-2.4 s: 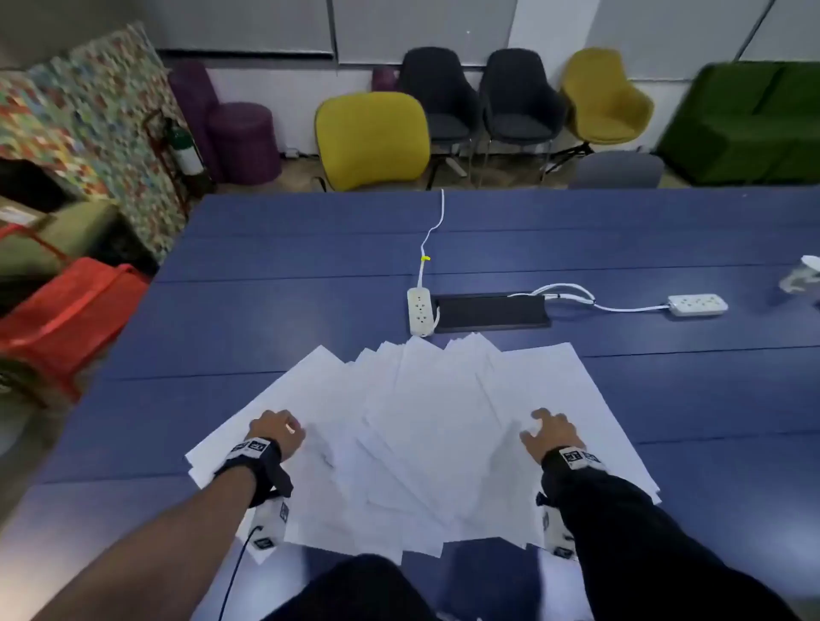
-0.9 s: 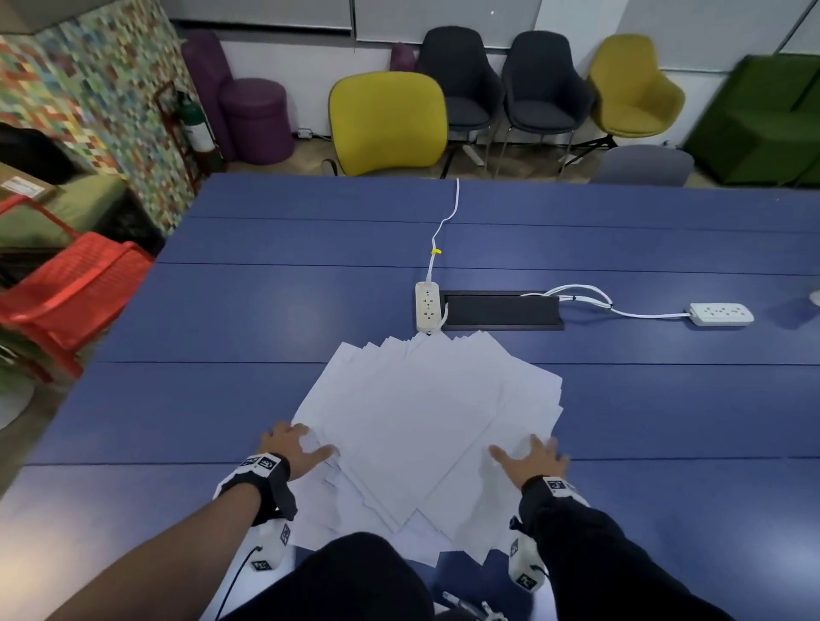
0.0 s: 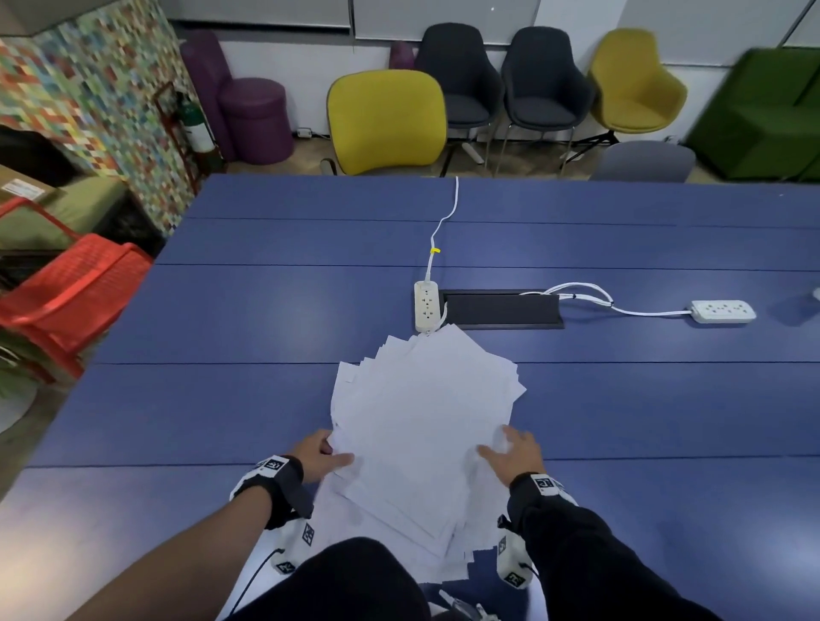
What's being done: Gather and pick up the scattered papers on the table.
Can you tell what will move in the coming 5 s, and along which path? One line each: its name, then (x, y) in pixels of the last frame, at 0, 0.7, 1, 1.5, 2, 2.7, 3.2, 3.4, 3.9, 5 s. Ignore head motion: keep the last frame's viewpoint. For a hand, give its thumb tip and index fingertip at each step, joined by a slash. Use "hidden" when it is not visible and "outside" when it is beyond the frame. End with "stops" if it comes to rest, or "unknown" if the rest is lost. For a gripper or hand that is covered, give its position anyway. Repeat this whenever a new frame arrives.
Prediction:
stack of white papers: (420, 446) (422, 445) (426, 452) (425, 455) (421, 463) (422, 460) (420, 459) (419, 462) (433, 426) (432, 364)
left hand: (356, 456)/(332, 437) (375, 418)/(353, 402) (375, 430)/(348, 411) (383, 425)/(345, 418) (367, 425)/(336, 437) (383, 425)/(352, 432) (385, 436)/(352, 433) (383, 430)/(366, 436) (393, 417)/(389, 395) (384, 363)/(368, 325)
right hand: (481, 445)/(505, 430) (484, 449)/(515, 443) (476, 451)/(502, 446) (472, 455)/(497, 440) (467, 441)/(505, 432) (462, 440)/(499, 426) (453, 449)/(485, 442) (464, 463)/(483, 446) (480, 440)/(492, 418) (480, 364)/(503, 338)

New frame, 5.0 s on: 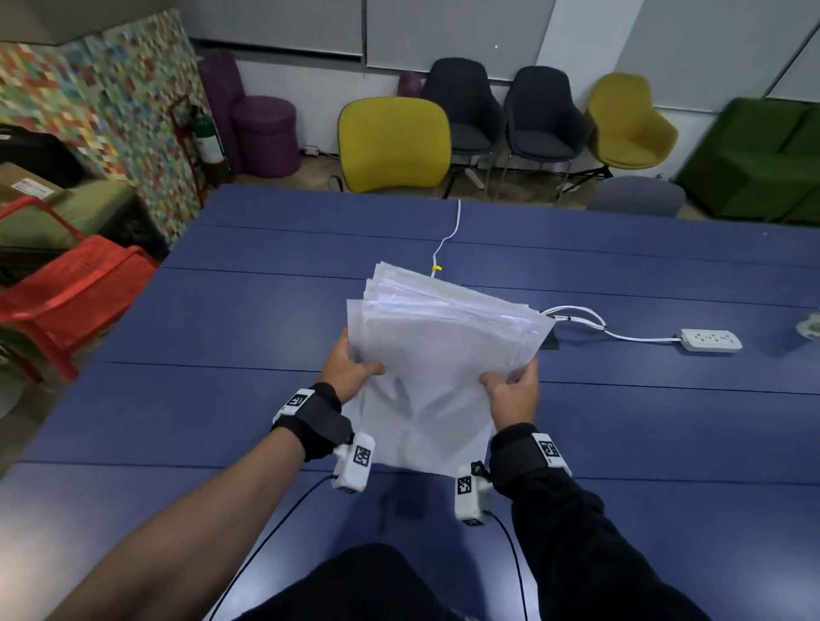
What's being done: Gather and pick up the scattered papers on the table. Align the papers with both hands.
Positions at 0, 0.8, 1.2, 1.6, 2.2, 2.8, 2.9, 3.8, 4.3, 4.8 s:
stack of white papers: (433, 374) (427, 372) (426, 346) (429, 322) (437, 356) (478, 267) (493, 288) (495, 439) (436, 467) (422, 445)
thin bundle of white sheets: hidden hidden hidden hidden hidden (424, 441) (424, 441) (395, 401) (355, 316) hidden
left hand: (387, 370)/(373, 334) (380, 358)/(361, 322) (371, 334)/(368, 315) (380, 332)/(367, 306) (387, 368)/(380, 349) (397, 288)/(387, 266) (380, 307)/(373, 298) (376, 424)/(359, 423) (317, 348)/(308, 340) (375, 475)/(353, 441)
right hand: (479, 376)/(502, 352) (472, 373)/(488, 348) (469, 363)/(482, 346) (476, 345)/(485, 327) (473, 371)/(479, 356) (514, 309)/(519, 311) (533, 318)/(538, 321) (533, 440)/(539, 436) (467, 455)/(474, 453) (466, 438)/(465, 440)

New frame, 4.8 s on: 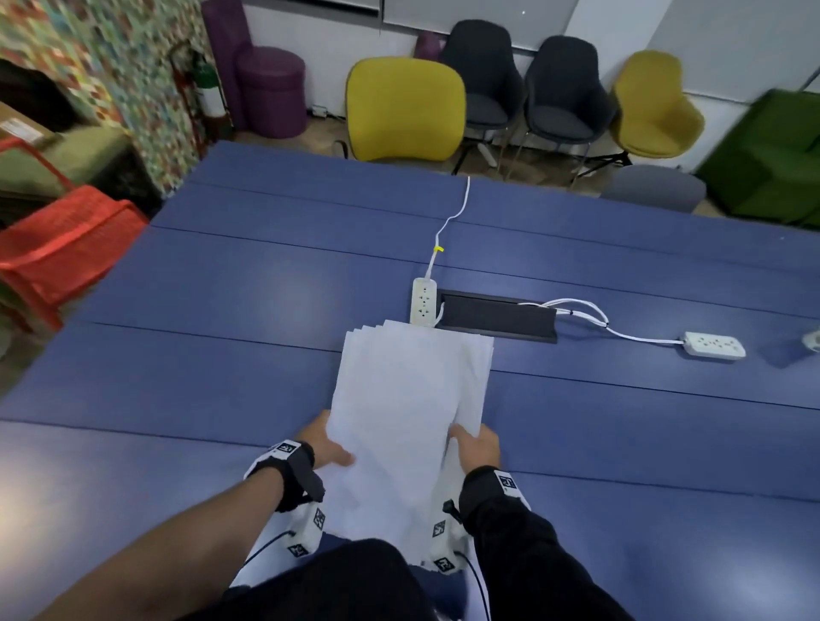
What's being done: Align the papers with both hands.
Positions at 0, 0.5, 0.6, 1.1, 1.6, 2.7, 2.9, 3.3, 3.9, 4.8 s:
stack of white papers: (407, 433) (408, 401) (410, 362) (410, 356) (413, 373) (414, 378) (417, 349) (412, 362) stops
left hand: (356, 460)/(337, 422) (364, 414)/(356, 389) (367, 392)/(360, 367) (371, 374)/(365, 356) (371, 346)/(352, 316) (375, 365)/(359, 322) (359, 329)/(353, 300) (364, 361)/(359, 337) (357, 357)/(360, 329) (359, 356)/(357, 330)
right hand: (452, 430)/(452, 431) (444, 395)/(452, 388) (452, 380)/(457, 369) (450, 372)/(464, 361) (466, 372)/(484, 352) (463, 360)/(476, 346) (470, 344)/(485, 328) (463, 345)/(483, 330) (494, 304)/(514, 315) (501, 328)/(500, 307)

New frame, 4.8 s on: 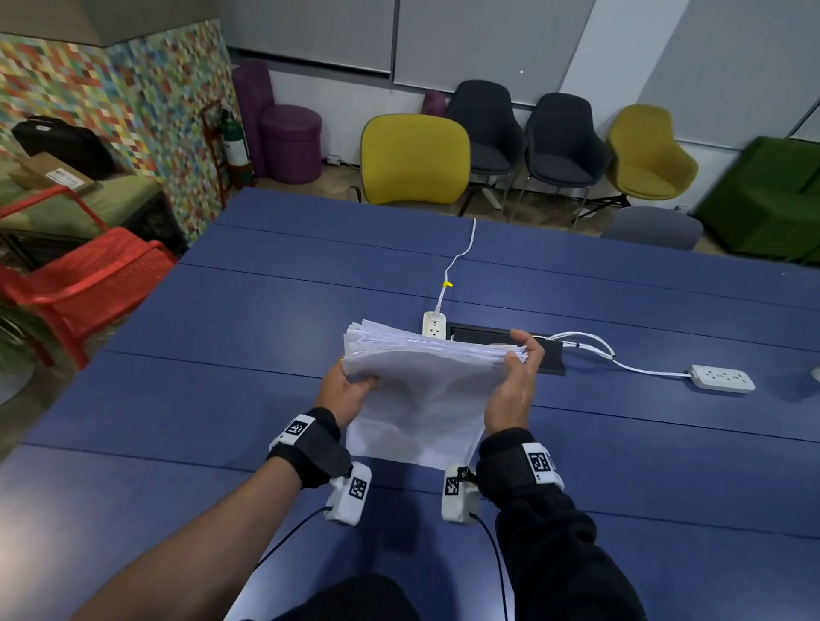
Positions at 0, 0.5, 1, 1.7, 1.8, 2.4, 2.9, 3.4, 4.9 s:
stack of white papers: (425, 394) (427, 393) (428, 396) (428, 379) (428, 379) (431, 387) (434, 385) (433, 385) (393, 355)
left hand: (375, 383)/(373, 358) (384, 356)/(369, 332) (379, 316)/(369, 321) (381, 294)/(368, 302) (380, 294)/(367, 301) (394, 313)/(380, 319) (396, 303)/(383, 314) (372, 294)/(380, 301) (347, 335)/(347, 325)
right hand: (509, 355)/(508, 335) (482, 386)/(485, 369) (476, 384)/(485, 362) (481, 365)/(493, 349) (482, 365)/(494, 350) (478, 376)/(491, 360) (479, 376)/(495, 355) (482, 370)/(490, 356) (490, 390)/(502, 386)

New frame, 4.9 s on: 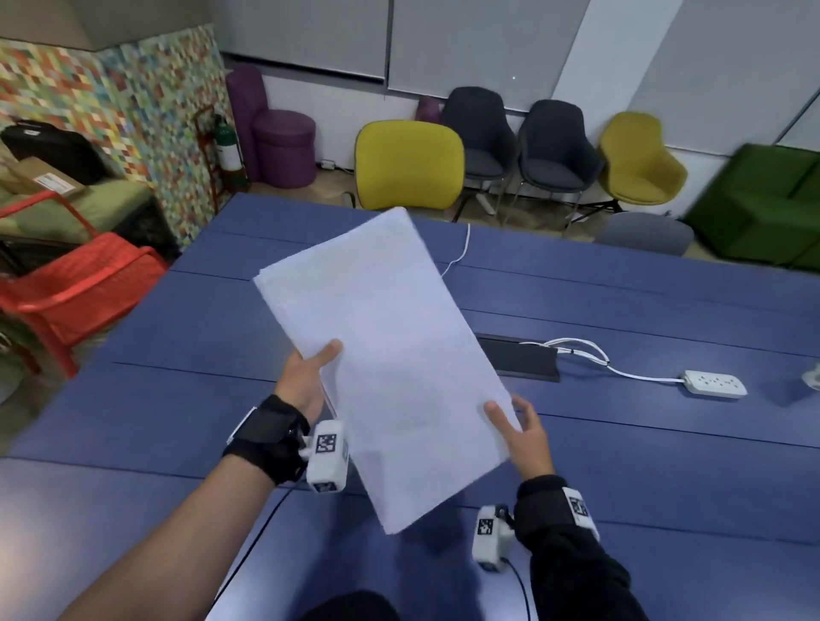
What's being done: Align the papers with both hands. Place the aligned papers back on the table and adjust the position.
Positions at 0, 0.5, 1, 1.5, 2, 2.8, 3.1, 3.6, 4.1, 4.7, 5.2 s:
stack of white papers: (388, 365) (381, 453) (374, 485) (385, 485) (384, 471) (396, 425) (392, 429) (398, 429) (392, 469) (396, 405) (395, 437)
left hand: (341, 345)/(341, 334) (333, 456)/(332, 470) (331, 545)/(299, 565) (336, 454)/(292, 446) (316, 444)/(295, 437) (316, 424)/(316, 410) (320, 429)/(317, 419) (316, 436)/(318, 419) (316, 446)/(320, 443) (333, 432)/(324, 413) (318, 476)/(315, 458)
right hand: (486, 401)/(497, 395) (476, 449)/(436, 458) (441, 513)/(441, 507) (425, 499)/(433, 493) (449, 479)/(445, 459) (468, 441)/(472, 428) (462, 446)/(463, 434) (466, 451)/(473, 437) (447, 487)/(447, 473) (465, 439)/(470, 427) (466, 463)/(469, 449)

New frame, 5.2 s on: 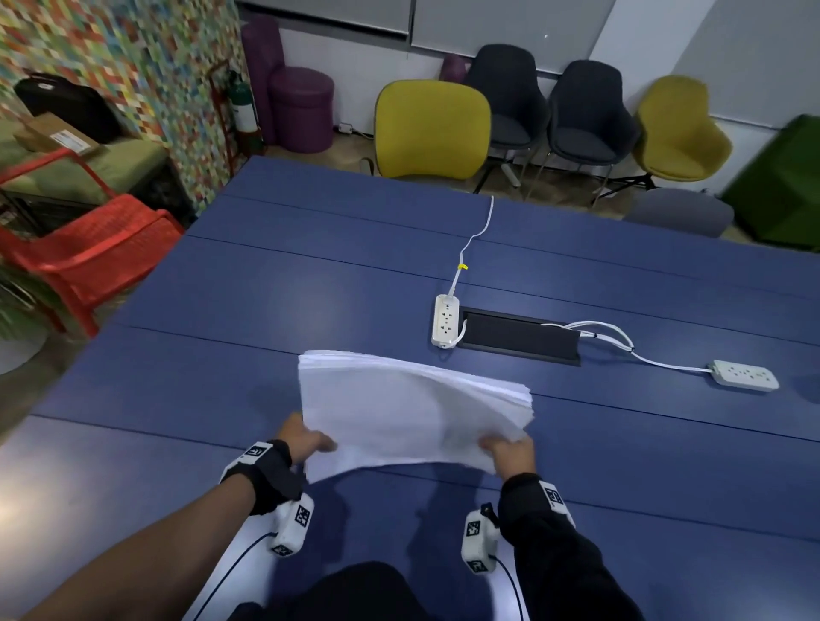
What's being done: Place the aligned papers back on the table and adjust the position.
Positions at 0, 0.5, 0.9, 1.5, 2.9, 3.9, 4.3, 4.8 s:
stack of white papers: (410, 415) (452, 369) (442, 385) (441, 387) (438, 381) (435, 395) stops
left hand: (331, 449)/(329, 431) (367, 373)/(376, 355) (412, 341)/(437, 333) (402, 363)/(396, 329) (380, 290)/(368, 320) (394, 313)/(379, 332) (401, 321)/(379, 331) (393, 319)/(382, 323)
right hand: (481, 444)/(484, 431) (494, 438)/(508, 419) (490, 384)/(511, 350) (489, 379)/(493, 357) (514, 360)/(516, 350) (513, 341)/(510, 347) (504, 345)/(506, 345) (510, 349)/(509, 348)

